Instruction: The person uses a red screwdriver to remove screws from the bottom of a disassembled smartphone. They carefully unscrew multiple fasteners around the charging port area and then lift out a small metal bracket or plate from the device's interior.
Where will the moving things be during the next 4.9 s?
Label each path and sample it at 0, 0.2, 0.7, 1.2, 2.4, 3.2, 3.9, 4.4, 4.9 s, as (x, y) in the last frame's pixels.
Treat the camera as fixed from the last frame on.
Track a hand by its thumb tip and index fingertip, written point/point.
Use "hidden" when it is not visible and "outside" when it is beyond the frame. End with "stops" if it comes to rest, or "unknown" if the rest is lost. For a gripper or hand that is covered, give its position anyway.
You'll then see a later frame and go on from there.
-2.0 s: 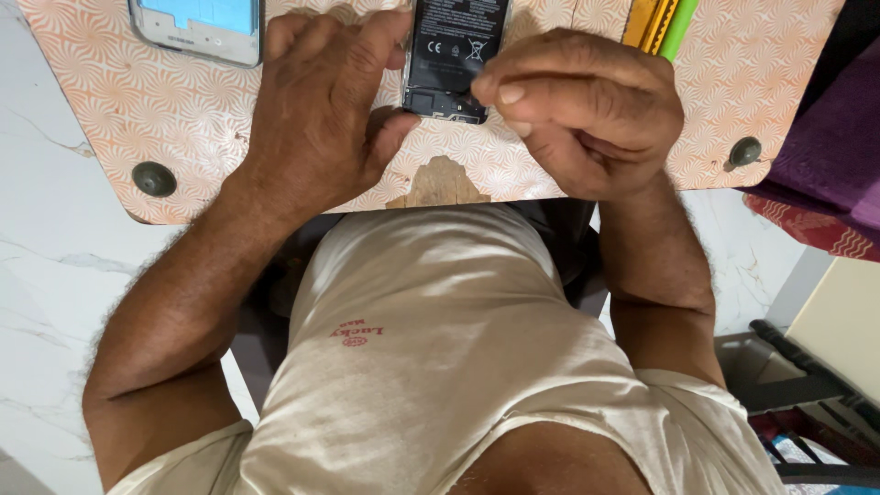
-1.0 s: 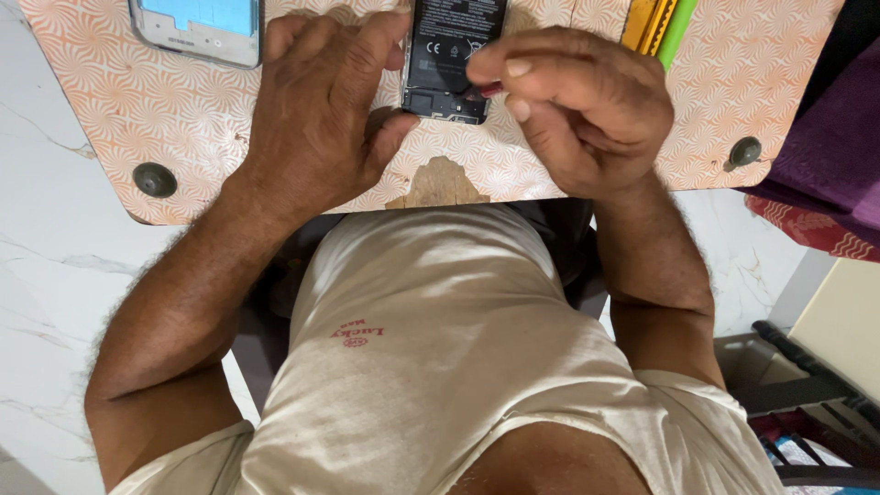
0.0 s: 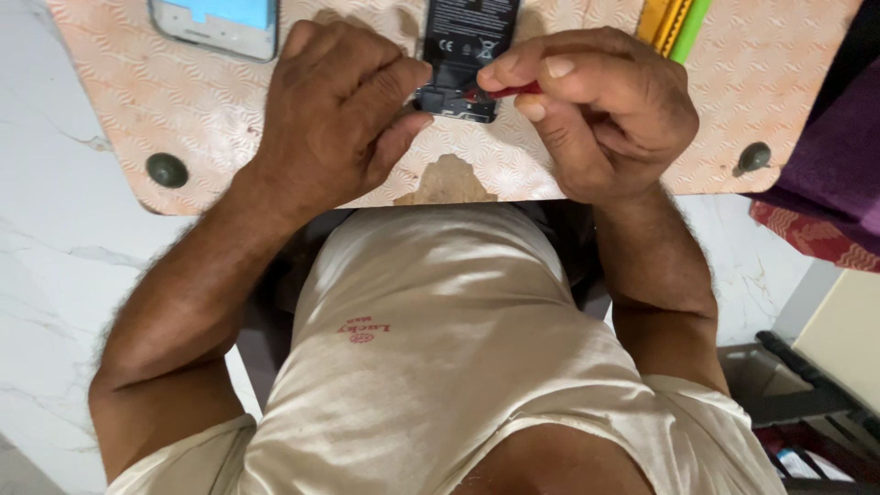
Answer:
red screwdriver: (520, 89) (493, 104) (562, 70) (536, 73) (488, 72) (426, 105) (442, 95) hidden hidden
left hand: (425, 124)/(417, 74) (429, 126)/(415, 92) (333, 49)/(309, 45) (345, 94)/(343, 47) (427, 131)/(428, 72) (429, 130)/(428, 68) (429, 127)/(431, 63) stops
right hand: (523, 91)/(544, 71) (497, 102)/(516, 82) (588, 73)/(624, 33) (535, 81)/(587, 35) (491, 76)/(533, 36) (411, 144)/(431, 102) (443, 146)/(450, 99) (423, 142)/(434, 106) (427, 116)/(430, 87)

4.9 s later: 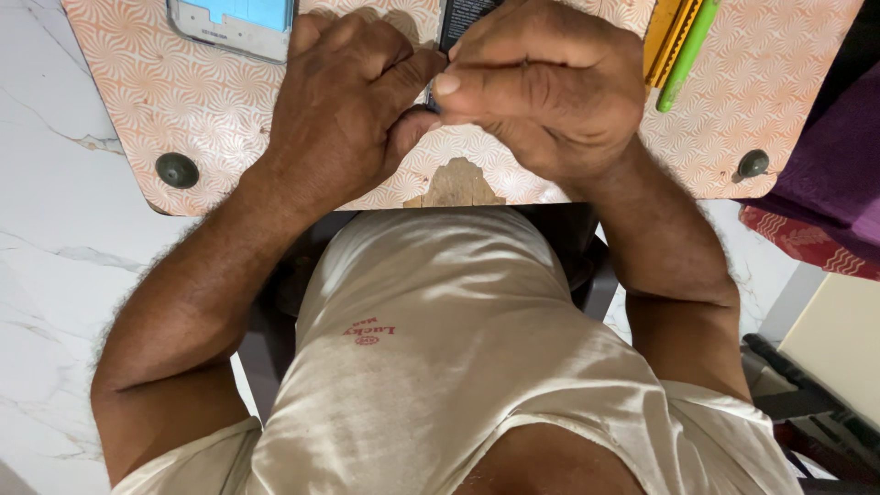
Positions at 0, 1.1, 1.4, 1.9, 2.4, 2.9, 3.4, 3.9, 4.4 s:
right hand: (438, 120)/(442, 91) (448, 111)/(445, 82) (444, 120)/(450, 87) (449, 117)/(456, 82) (453, 107)/(455, 72) (464, 105)/(464, 73) (469, 96)/(460, 75) (463, 100)/(459, 80) (474, 99)/(466, 81)

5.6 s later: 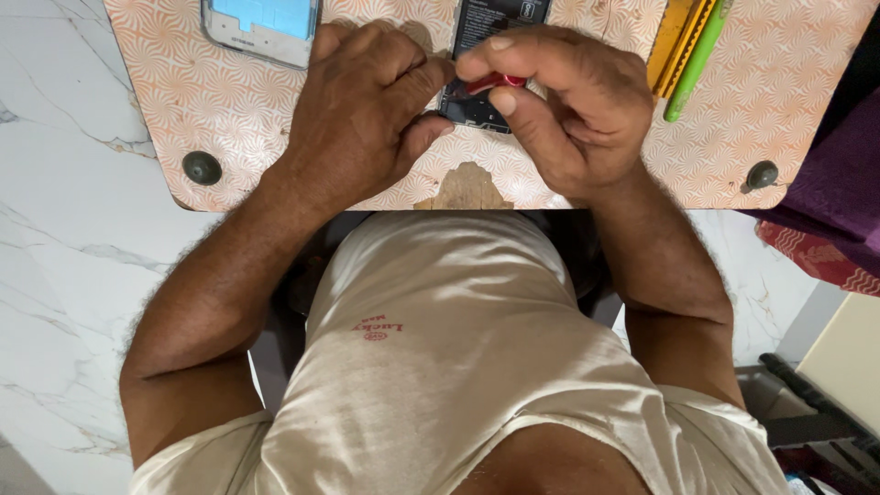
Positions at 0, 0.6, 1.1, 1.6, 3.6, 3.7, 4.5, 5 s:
red screwdriver: (492, 81) (490, 75) (513, 67) (554, 63) (568, 49) (590, 53) (580, 86) (579, 103)
left hand: (445, 135)/(451, 75) (444, 136)/(450, 77) (442, 127)/(443, 77) (435, 104)/(443, 70) unknown
right hand: (482, 93)/(493, 51) (496, 78)/(498, 45) (529, 72)/(541, 24) (565, 54)/(581, 18) (593, 34)/outside (606, 40)/outside (591, 80)/(648, 39) (591, 94)/(650, 66)

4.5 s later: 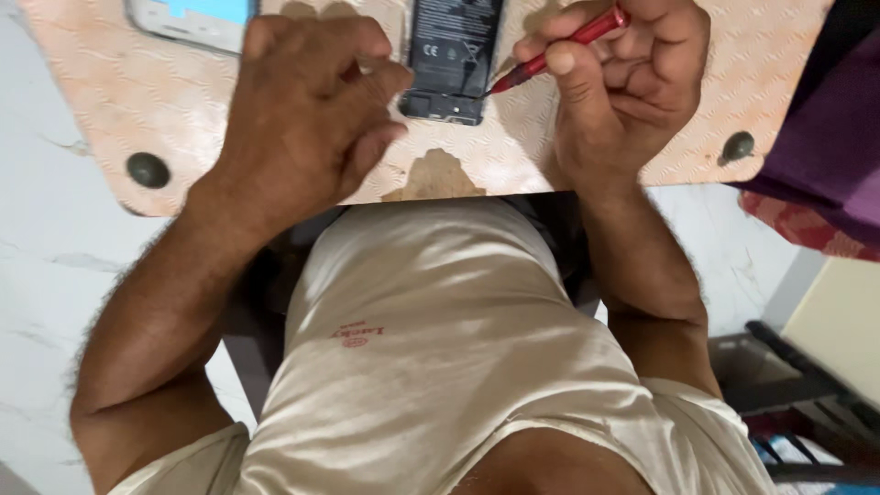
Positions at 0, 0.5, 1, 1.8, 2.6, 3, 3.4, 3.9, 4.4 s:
red screwdriver: (557, 52) (556, 71) (550, 85) (523, 91) (463, 128) (476, 130) (464, 129) (472, 127) (473, 121)
left hand: (389, 128)/(391, 80) (412, 129)/(413, 94) (402, 124)/(410, 90) (403, 125)/(408, 85) (402, 122)/(409, 82) (401, 124)/(407, 84) (379, 110)/(404, 84) (377, 106)/(405, 82) (370, 100)/(404, 75)
right hand: (568, 46)/outside (569, 61)/(631, 26) (553, 84)/(618, 46) (522, 98)/(582, 63) (456, 179)/(477, 144) (470, 161)/(483, 150) (460, 168)/(480, 135) (473, 153)/(491, 128) (488, 140)/(500, 118)

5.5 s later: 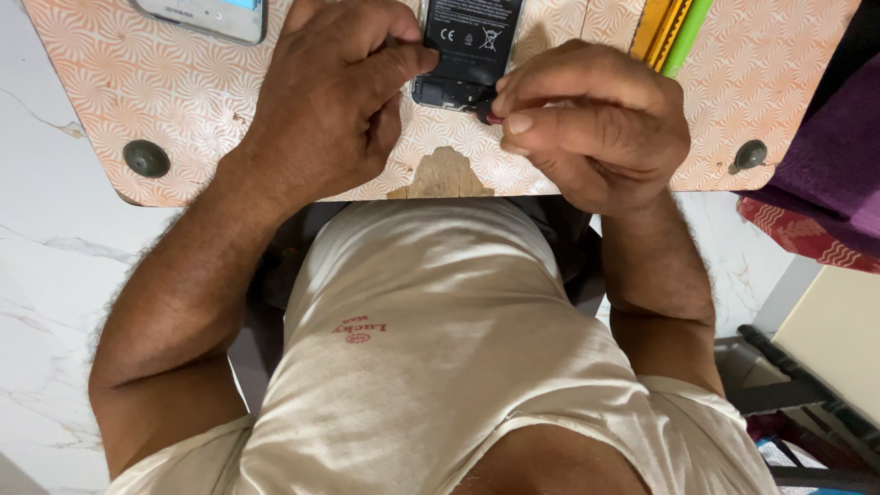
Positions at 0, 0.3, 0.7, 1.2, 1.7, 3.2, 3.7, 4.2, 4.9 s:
red screwdriver: (494, 118) (492, 114) hidden hidden hidden (492, 112) (539, 93) (527, 95) (532, 96)
right hand: (510, 136)/(516, 117) (510, 128)/(511, 113) (514, 127)/(512, 108) (503, 128)/(506, 114) (509, 126)/(513, 111) (501, 129)/(512, 99) (543, 101)/(571, 55) (529, 93)/(550, 63) (536, 97)/(562, 62)

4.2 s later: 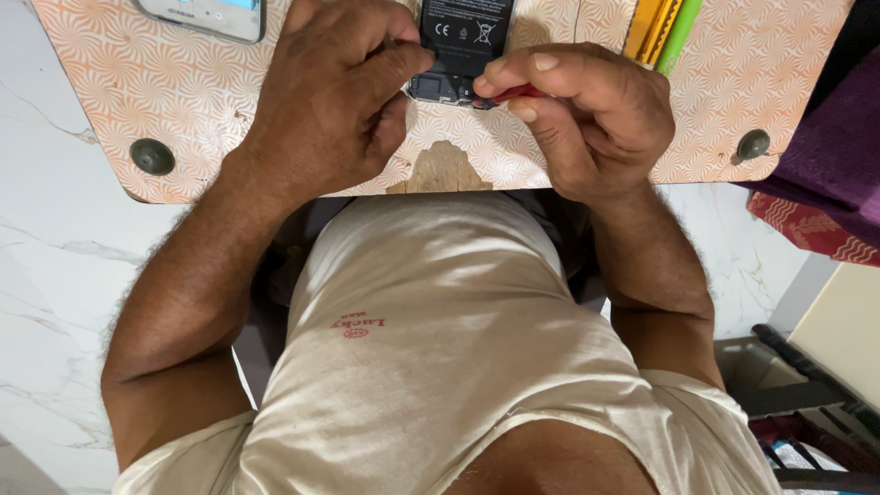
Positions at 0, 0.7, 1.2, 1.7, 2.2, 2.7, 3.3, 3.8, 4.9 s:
red screwdriver: (517, 92) (521, 93) (527, 93) (529, 89) (516, 90) (476, 117) (478, 114) (480, 112) (499, 84)
right hand: (520, 90)/(538, 59) (527, 93)/(549, 58) (535, 95)/(557, 58) (543, 94)/(570, 56) (527, 93)/(547, 57) (488, 137)/(486, 133) (494, 116)/(487, 109) (496, 129)/(498, 108) (493, 92)/(539, 44)

